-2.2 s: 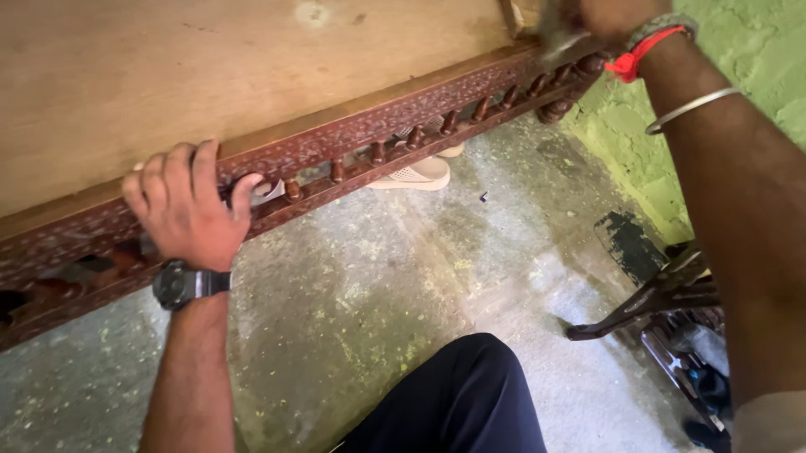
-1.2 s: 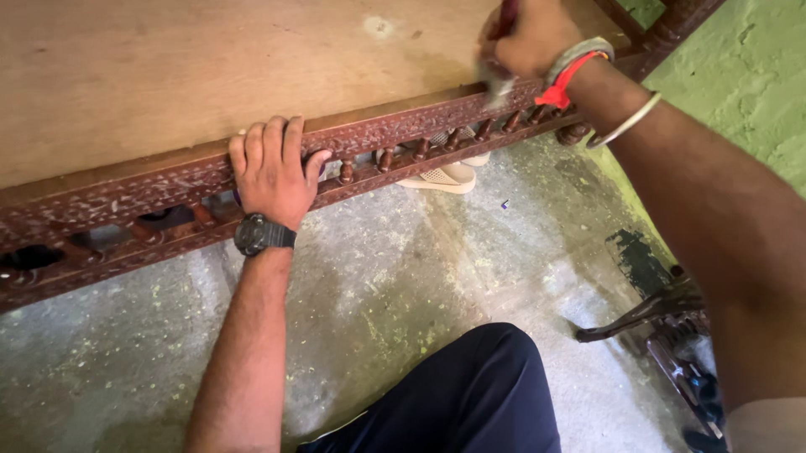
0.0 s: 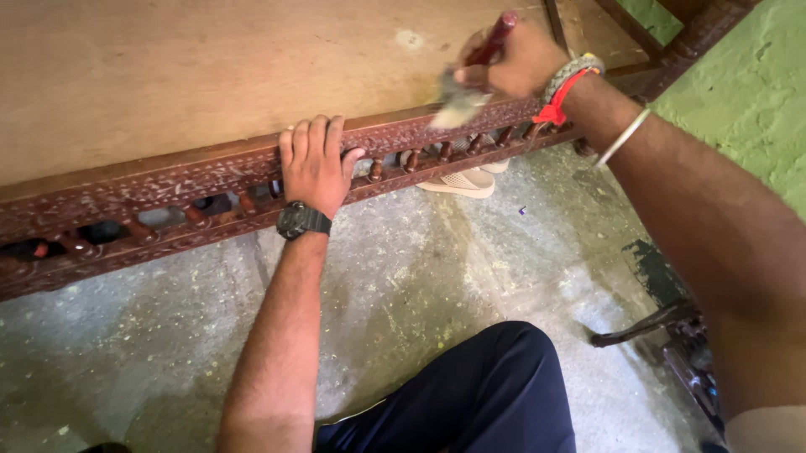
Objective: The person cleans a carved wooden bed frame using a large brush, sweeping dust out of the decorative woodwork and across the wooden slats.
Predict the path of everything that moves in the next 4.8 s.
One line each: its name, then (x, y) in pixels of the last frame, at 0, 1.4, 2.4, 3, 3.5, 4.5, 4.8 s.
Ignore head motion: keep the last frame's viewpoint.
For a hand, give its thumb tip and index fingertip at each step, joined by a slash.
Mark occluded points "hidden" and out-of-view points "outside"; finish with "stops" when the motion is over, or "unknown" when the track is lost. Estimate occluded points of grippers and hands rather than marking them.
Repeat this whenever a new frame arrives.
paintbrush with red handle: (474, 69) (451, 72) (366, 81) (348, 91) (239, 119) outside (47, 187)
left hand: (362, 152)/(337, 117) (341, 175)/(333, 126) outside outside (57, 257)/outside outside (53, 190)/(20, 181)
right hand: (463, 78)/(474, 77) (437, 84)/(452, 78) (359, 81)/(359, 78) (323, 79)/(337, 82) (210, 116)/(216, 110) (360, 255)/(361, 251) (388, 278)/(385, 279)

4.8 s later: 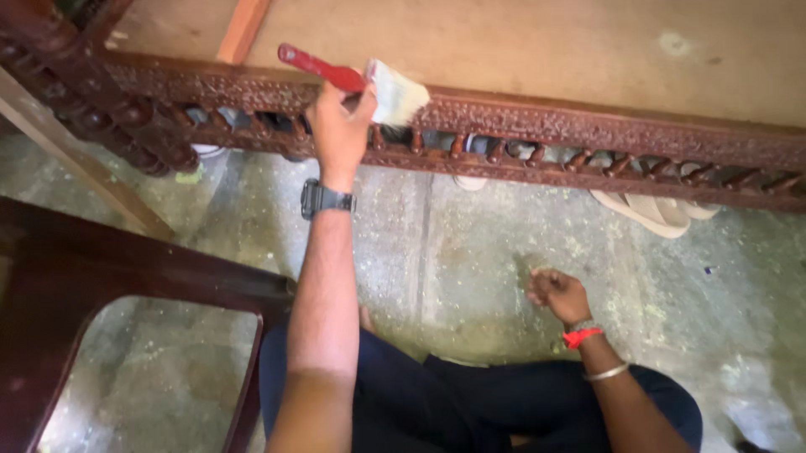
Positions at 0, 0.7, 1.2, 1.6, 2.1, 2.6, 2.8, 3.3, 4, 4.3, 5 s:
paintbrush with red handle: (360, 84) (265, 87) (236, 74) (229, 62) (158, 97) (138, 103) (122, 78) (172, 96) (370, 130) (458, 149) (363, 134)
left hand: (362, 88)/(349, 75) (278, 83)/(258, 75) (245, 65)/(231, 60) (238, 77)/(218, 46) (168, 83)/(173, 85) (129, 101)/(125, 101) (131, 78)/(118, 84) (178, 79)/(175, 90) (387, 128)/(363, 115) (471, 159)/(459, 137) (369, 122)/(358, 105)
right hand: (538, 273)/(533, 274) (526, 281)/(523, 283) (514, 285)/(516, 288) stops

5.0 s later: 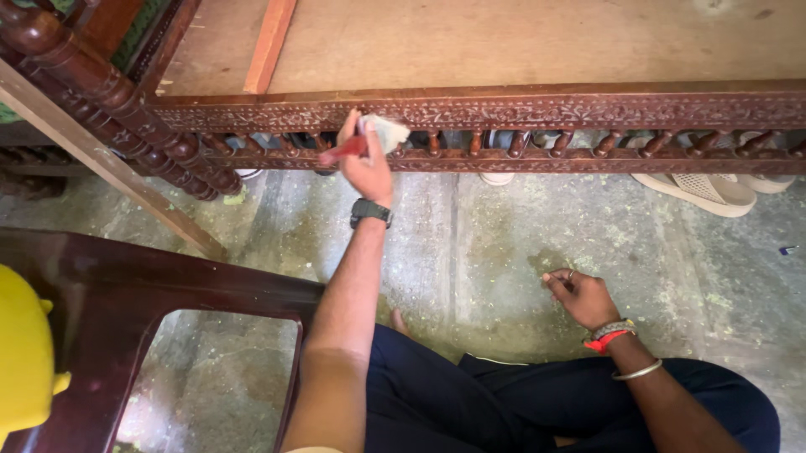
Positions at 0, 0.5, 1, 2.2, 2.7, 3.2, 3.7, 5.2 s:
paintbrush with red handle: (365, 141) (328, 138) (454, 137) (511, 177) (383, 146) (509, 174) (411, 148) (448, 150)
left hand: (370, 128)/(356, 113) (338, 127)/(331, 111) (470, 132)/(471, 126) (529, 179)/(534, 186) (407, 140)/(416, 134) (525, 175)/(528, 178) (424, 137)/(437, 127) (467, 145)/(477, 144)

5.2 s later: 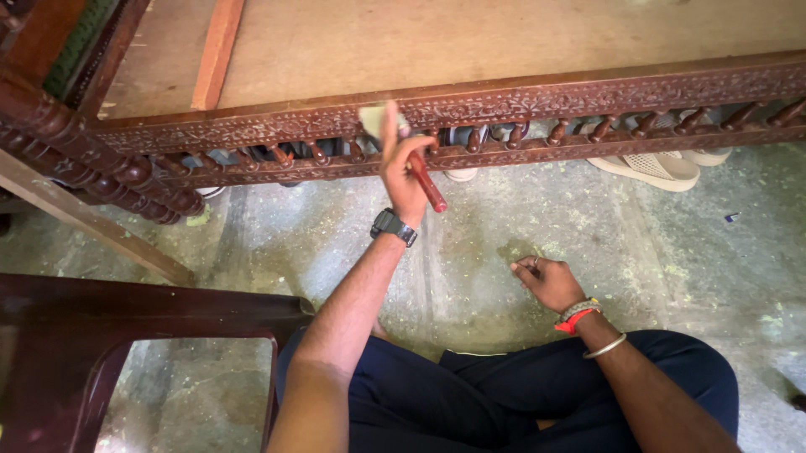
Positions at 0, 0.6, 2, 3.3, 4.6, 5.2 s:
paintbrush with red handle: (407, 148) (462, 163) (468, 176) (516, 195) (505, 195) (433, 223)
left hand: (425, 142)/(434, 141) (473, 158)/(485, 156) (416, 174)/(416, 132) (412, 185)/(407, 149) (410, 183)/(407, 148) (431, 215)/(435, 186)
right hand: (514, 268)/(518, 269) (472, 255)/(492, 207) (479, 217)/(471, 206) (513, 220)/(514, 205) (496, 219)/(499, 211) (443, 254)/(450, 218)

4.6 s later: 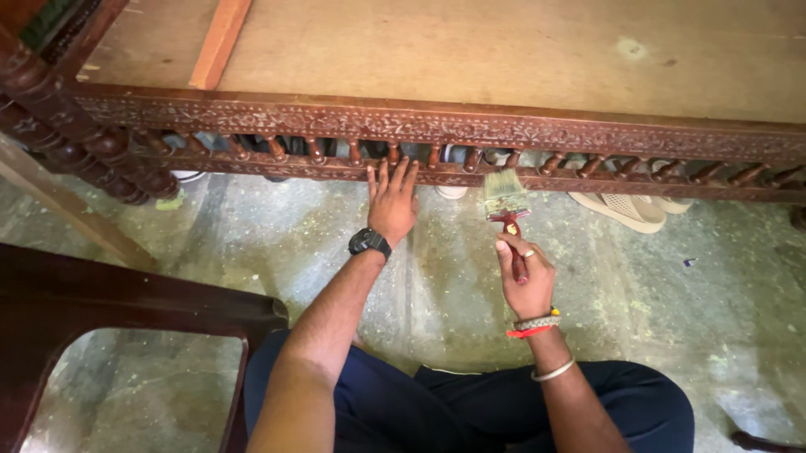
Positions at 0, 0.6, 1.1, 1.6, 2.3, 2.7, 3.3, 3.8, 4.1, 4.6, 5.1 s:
paintbrush with red handle: (510, 219) (437, 238) (207, 173) (231, 175) (248, 171) (240, 173) (242, 177) (249, 166) (255, 167) (247, 161) (245, 161)
left hand: (413, 197)/(415, 162) (434, 231)/(441, 203) (218, 160)/(200, 150) (244, 160)/(231, 157) (252, 161)/(239, 156) (253, 158)/(259, 166) (254, 157)/(243, 159) (262, 154)/(256, 162) (269, 156)/(259, 163) (268, 159)/(256, 176) (258, 150)/(247, 158)
right hand: (500, 242)/(503, 234) (447, 270)/(458, 235) (474, 273)/(482, 251) (469, 278)/(473, 259) (468, 278)/(473, 265) (468, 279)/(471, 266) (464, 280)/(466, 271) stops

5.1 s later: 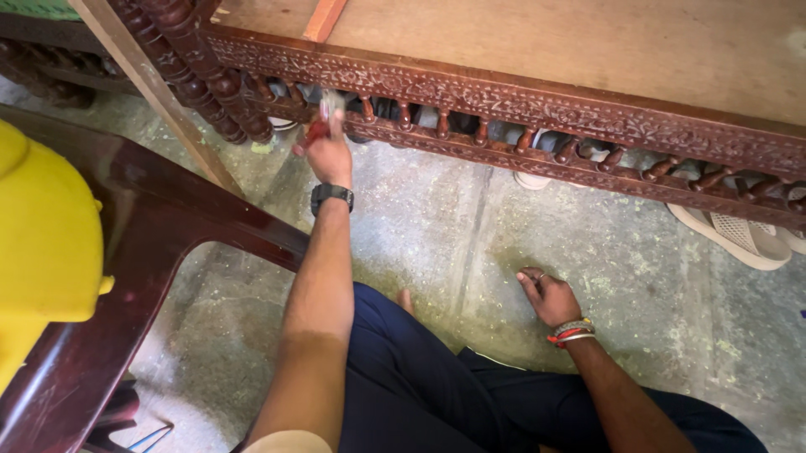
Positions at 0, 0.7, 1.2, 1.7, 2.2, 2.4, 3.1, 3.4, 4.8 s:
paintbrush with red handle: (324, 122) (326, 136) (318, 134) (295, 156) (310, 147) (312, 180) (312, 161) (302, 129) (329, 132)
left hand: (337, 113)/(326, 119) (341, 125)/(330, 126) (333, 119)/(324, 119) (303, 133)/(316, 143) (306, 134)/(326, 136) (314, 153)/(331, 161) (311, 138)/(327, 148) (303, 117)/(318, 116) (346, 121)/(346, 118)

